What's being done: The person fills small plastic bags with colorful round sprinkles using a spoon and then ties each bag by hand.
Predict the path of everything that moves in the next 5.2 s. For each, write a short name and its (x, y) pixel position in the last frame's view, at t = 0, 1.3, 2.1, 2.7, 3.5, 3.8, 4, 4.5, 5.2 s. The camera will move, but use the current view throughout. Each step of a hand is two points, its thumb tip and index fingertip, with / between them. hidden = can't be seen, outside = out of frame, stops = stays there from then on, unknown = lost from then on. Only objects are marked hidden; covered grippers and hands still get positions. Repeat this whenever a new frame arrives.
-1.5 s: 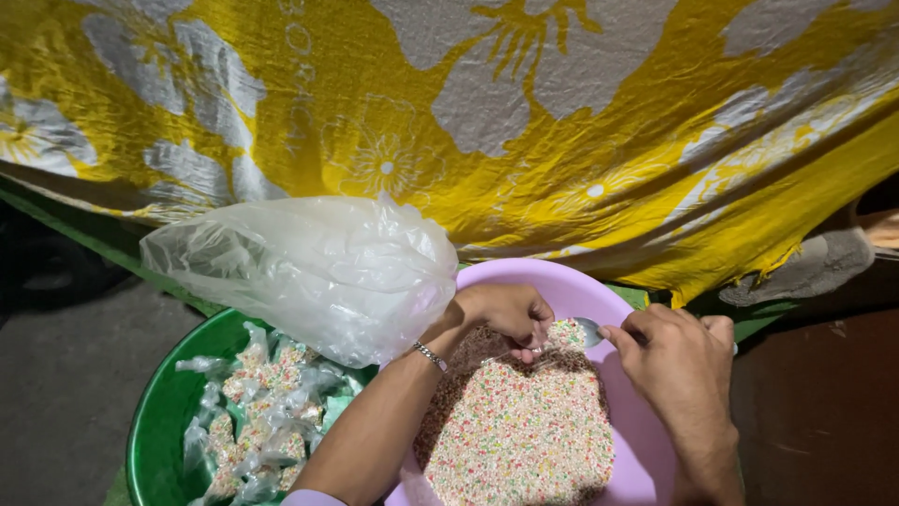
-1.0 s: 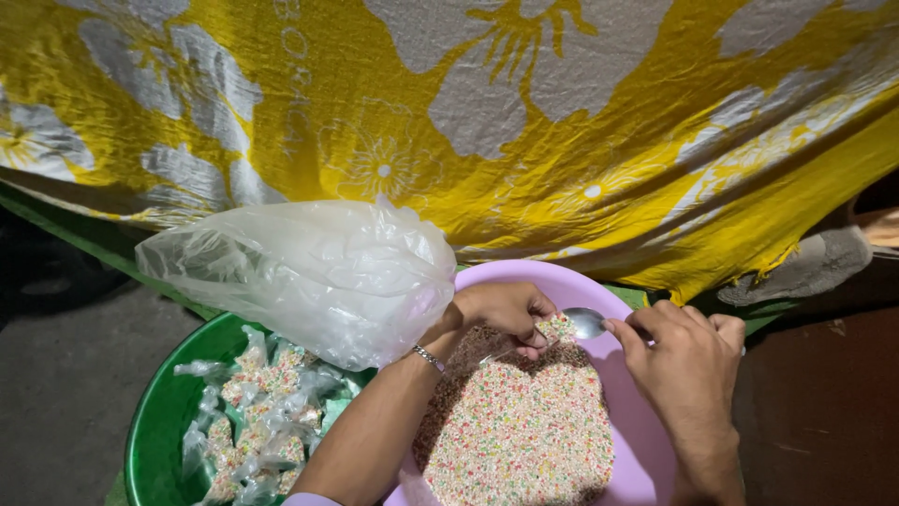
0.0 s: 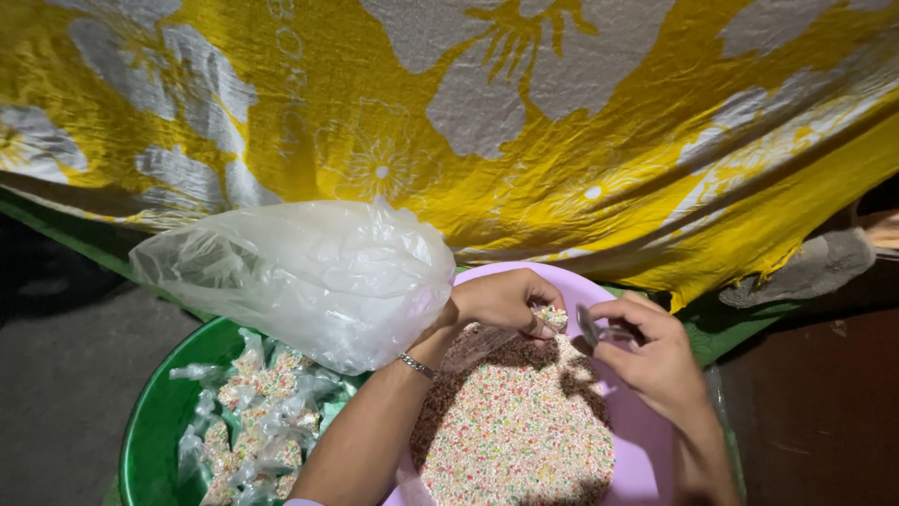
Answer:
metal spoon: (593, 327) (547, 391) (531, 382) (584, 312) (568, 308) (568, 306) (585, 314) (558, 366) (609, 344)
small clear plastic bag: (545, 322) (546, 316) (525, 316) (532, 326) (539, 331) (537, 333) (540, 331) (542, 331) (548, 327)
left hand: (554, 337)/(556, 331) (552, 332)/(548, 329) (527, 330)/(533, 332) (545, 347)/(546, 347) (555, 361)/(526, 355) (554, 357)/(531, 352) (552, 354)/(534, 355) (537, 353)/(552, 355) (555, 359)/(564, 341)
right hand: (595, 344)/(584, 318) (558, 386)/(569, 387) (544, 384)/(552, 380) (611, 326)/(618, 320) (590, 318)/(594, 315) (593, 317)/(598, 316) (584, 337)/(589, 309) (555, 339)/(552, 337) (577, 325)/(575, 311)

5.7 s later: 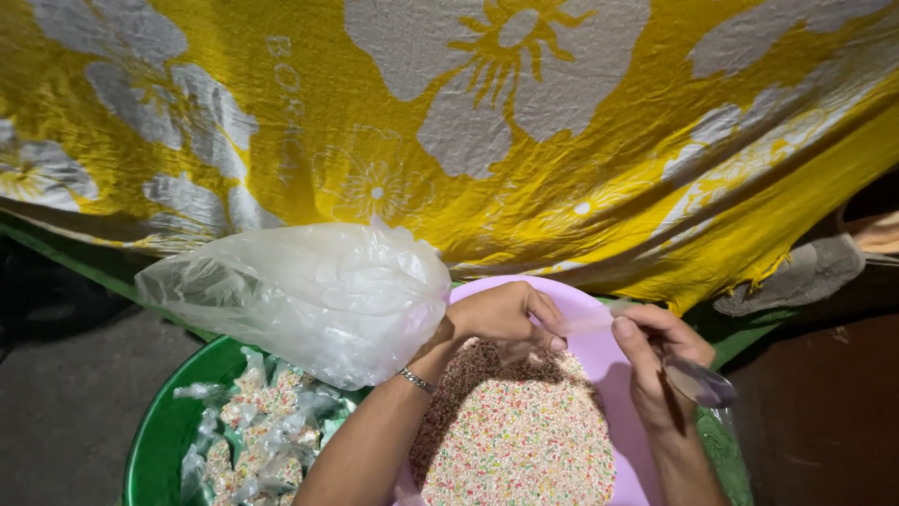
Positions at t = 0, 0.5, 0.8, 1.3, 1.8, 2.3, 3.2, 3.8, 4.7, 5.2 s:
metal spoon: (694, 381) (614, 348) (734, 353) (697, 350) (492, 427) stops
small clear plastic bag: (569, 330) (552, 344) (597, 316) (592, 268) (526, 329) (559, 361) (559, 336) (539, 331) (560, 337) (549, 342)
left hand: (561, 351)/(562, 352) (567, 349)/(544, 360) (564, 332)/(563, 343) (541, 266)/(543, 270) (530, 283)/(548, 280) (536, 332)/(551, 338) (546, 317)/(550, 313) (531, 336)/(554, 326) (570, 335)/(584, 323) (528, 320)/(522, 314)
right hand: (620, 321)/(622, 310) (569, 337)/(566, 323) (658, 308)/(657, 300) (694, 298)/(680, 287) (513, 432)/(514, 407) (550, 355)/(530, 326) (561, 328)/(559, 328) (559, 341)/(553, 336) (567, 331)/(568, 343) (542, 315)/(539, 341)

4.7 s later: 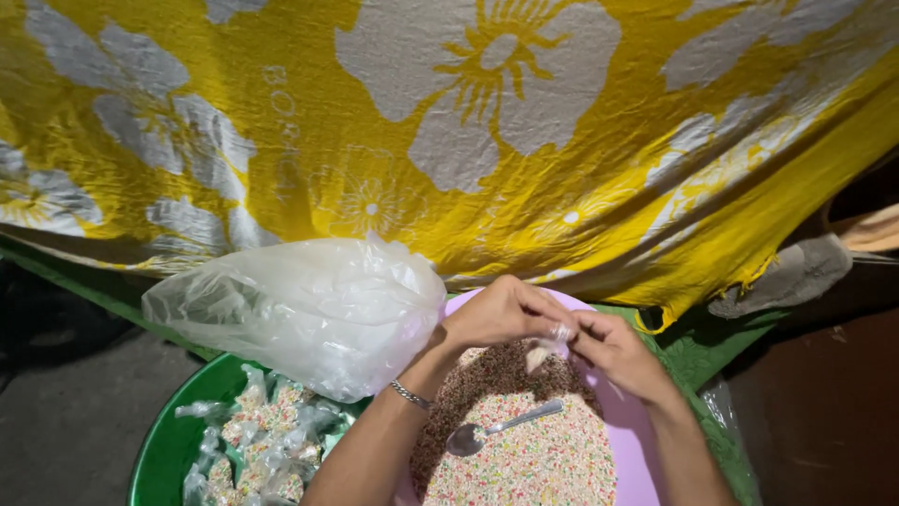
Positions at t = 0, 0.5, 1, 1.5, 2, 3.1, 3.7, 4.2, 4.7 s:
small clear plastic bag: (553, 342) (545, 347) (545, 307) (540, 300) (550, 319) (561, 316) (540, 301) hidden hidden
left hand: (563, 339)/(576, 326) (523, 326)/(517, 321) (548, 310)/(541, 316) (547, 305)/(542, 302) (533, 319)/(541, 322) (547, 311)/(559, 302) (532, 285)/(546, 284) (559, 311)/(563, 317) (472, 451)/(503, 427)
right hand: (561, 335)/(563, 347) (536, 321)/(535, 347) (546, 308)/(534, 329) (524, 338)/(533, 350) (541, 328)/(537, 308) (559, 311)/(555, 305) (531, 328)/(531, 303) (475, 393)/(490, 384) (470, 391)/(477, 376)

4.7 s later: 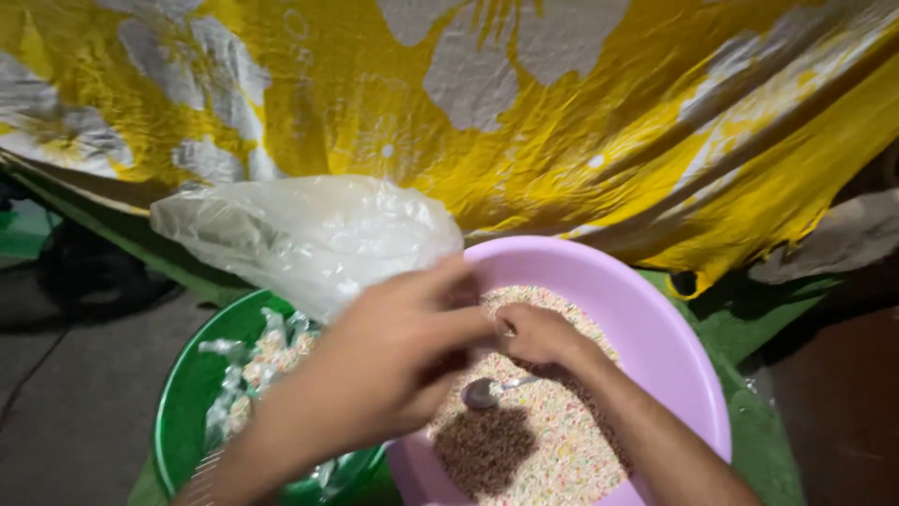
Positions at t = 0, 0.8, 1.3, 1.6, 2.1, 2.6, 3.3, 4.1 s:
small clear plastic bag: hidden hidden (342, 235) (423, 325) (573, 280) (548, 286) (528, 275) (529, 264)
left hand: (476, 361)/(509, 338) (343, 289)/(337, 294) (351, 238)/(338, 239) (389, 349)/(408, 322) (582, 233)/(580, 233) (563, 225)/(565, 217) (562, 229)/(563, 228) (550, 234)/(553, 225)
right hand: (486, 345)/(494, 333) (489, 345)/(505, 337) (489, 346)/(503, 337) (487, 326)/(489, 321) (573, 266)/(567, 262) (551, 272)/(559, 278) (527, 281)/(529, 283) (555, 353)/(552, 341)

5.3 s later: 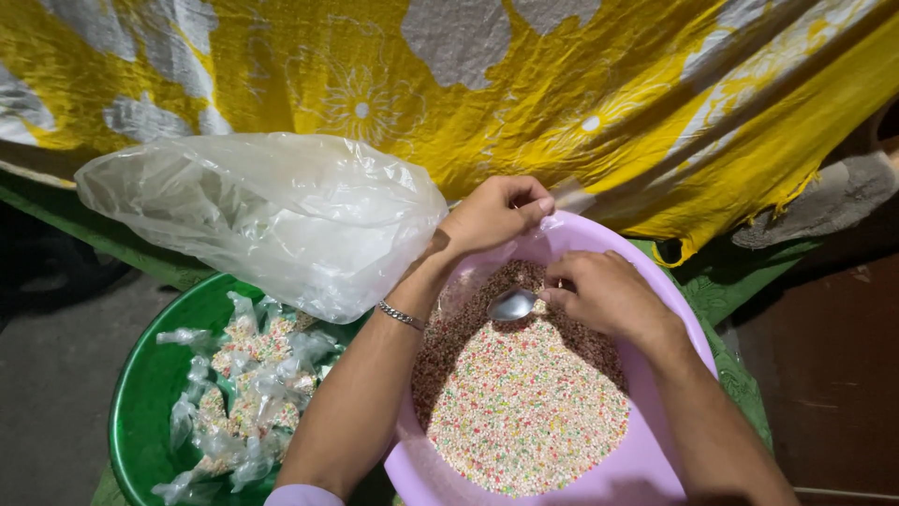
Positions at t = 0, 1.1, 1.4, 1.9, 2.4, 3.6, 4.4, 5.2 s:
metal spoon: (523, 302) (487, 344) (530, 310) (583, 266) stops
small clear plastic bag: (545, 222) (527, 224) (541, 237) (526, 272) stops
left hand: (549, 206)/(553, 208) (534, 207)/(534, 218) (542, 226)/(539, 228) (499, 264)/(517, 275) (527, 255)/(518, 268) (520, 255)/(526, 263) stops
right hand: (542, 297)/(541, 285) (500, 337)/(502, 332) (548, 306)/(557, 299) (599, 262)/(620, 272) stops

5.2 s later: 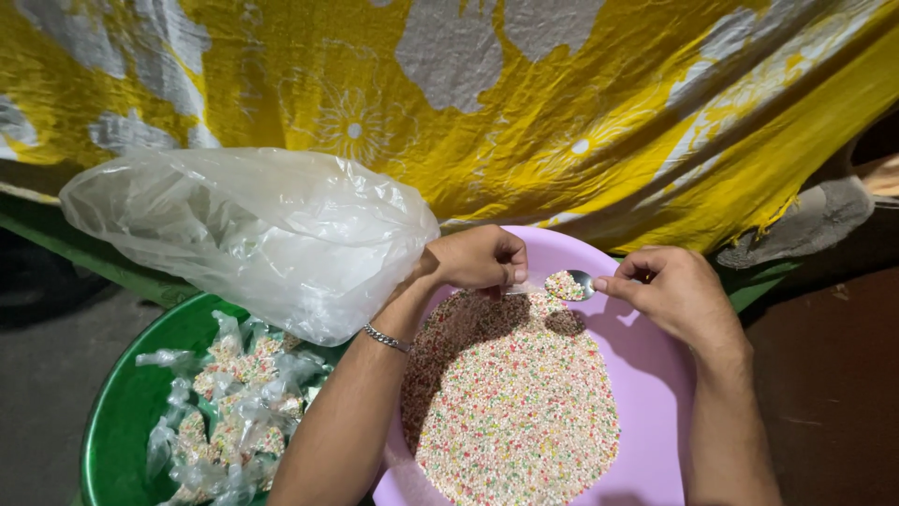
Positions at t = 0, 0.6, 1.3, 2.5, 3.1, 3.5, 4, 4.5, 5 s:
metal spoon: (577, 285) (576, 286) (578, 280) (569, 291) (578, 280) (586, 249) (552, 276) (570, 276) (516, 346)
small clear plastic bag: (524, 288) (524, 287) (530, 282) (536, 301) (543, 292) (544, 275) (547, 254) (537, 267) (528, 257)
left hand: (519, 275)/(516, 281) (525, 267)/(513, 281) (526, 269)/(514, 282) (524, 307)/(523, 308) (536, 308)/(539, 308) (541, 289)/(529, 279) (558, 279)/(562, 268) (544, 280)/(550, 274) (533, 279)/(538, 271)
right hand: (595, 283)/(612, 290) (594, 283)/(612, 290) (595, 278)/(612, 288) (588, 291)/(609, 291) (599, 283)/(622, 281) (609, 253)/(634, 259) (559, 275)/(566, 251) (569, 266)/(568, 256) (530, 335)/(538, 334)

